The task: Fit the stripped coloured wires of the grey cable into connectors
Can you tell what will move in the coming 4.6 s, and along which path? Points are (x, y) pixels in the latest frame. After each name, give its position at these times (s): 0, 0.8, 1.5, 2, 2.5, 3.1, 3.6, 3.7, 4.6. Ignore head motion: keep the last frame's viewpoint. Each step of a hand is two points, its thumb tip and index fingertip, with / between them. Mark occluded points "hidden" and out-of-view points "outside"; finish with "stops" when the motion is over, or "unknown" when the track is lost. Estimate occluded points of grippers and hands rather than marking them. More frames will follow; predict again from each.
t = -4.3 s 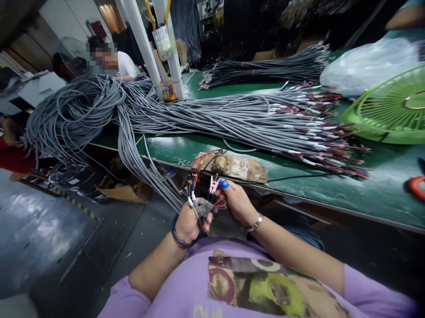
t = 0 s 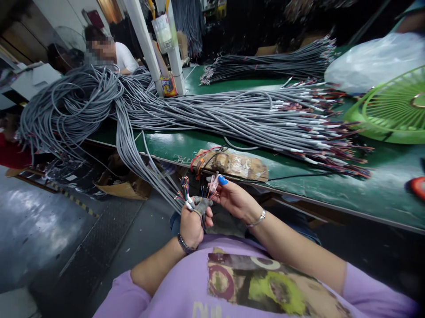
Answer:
left hand: (206, 198)/(207, 206) (207, 201)/(206, 209) (212, 205)/(210, 215) (203, 199)/(203, 207) (207, 202)/(206, 212) (207, 202)/(205, 208) (211, 198)/(207, 205) (212, 199)/(208, 205) (208, 197)/(206, 207)
right hand: (218, 177)/(213, 181) (222, 177)/(214, 183) (210, 203)/(216, 206) (211, 210)/(215, 214) (210, 201)/(215, 205) (221, 179)/(216, 189) (220, 172)/(212, 184) (219, 171)/(212, 182) (220, 175)/(212, 184)

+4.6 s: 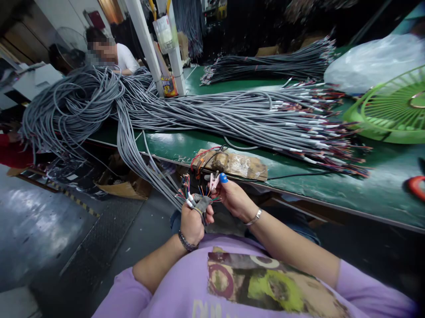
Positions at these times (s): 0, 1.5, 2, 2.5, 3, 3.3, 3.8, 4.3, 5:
left hand: (208, 196)/(206, 206) (206, 198)/(204, 207) (218, 210)/(216, 223) (213, 204)/(209, 213) (211, 204)/(210, 213) (205, 199)/(203, 206) (207, 200)/(208, 207) (213, 197)/(211, 204) (208, 199)/(208, 206)
right hand: (220, 175)/(212, 184) (222, 173)/(213, 182) (212, 202)/(214, 206) (220, 197)/(219, 204) (208, 200)/(213, 203) (210, 202)/(218, 205) (218, 181)/(212, 189) (218, 171)/(211, 182) (218, 174)/(211, 183)

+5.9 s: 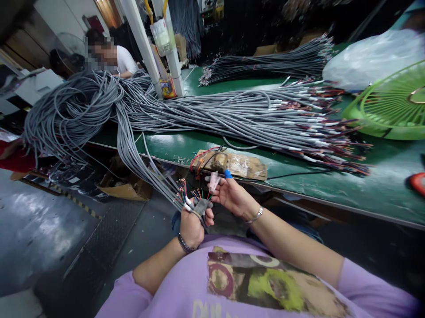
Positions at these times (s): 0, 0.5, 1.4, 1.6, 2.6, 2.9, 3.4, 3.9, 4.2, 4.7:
left hand: (206, 199)/(206, 205) (205, 194)/(206, 202) (205, 202)/(208, 211) (216, 209)/(216, 221) (212, 205)/(212, 212) (213, 205)/(211, 212) (209, 203)/(208, 211) (208, 199)/(209, 204) (209, 195)/(210, 202) (212, 196)/(212, 204)
right hand: (222, 171)/(212, 182) (216, 174)/(212, 179) (212, 191)/(213, 201) (209, 202)/(213, 205) (214, 193)/(216, 196) (208, 201)/(212, 205) (209, 201)/(213, 205) (217, 177)/(213, 186) (215, 176)/(213, 183) (216, 176)/(213, 182)

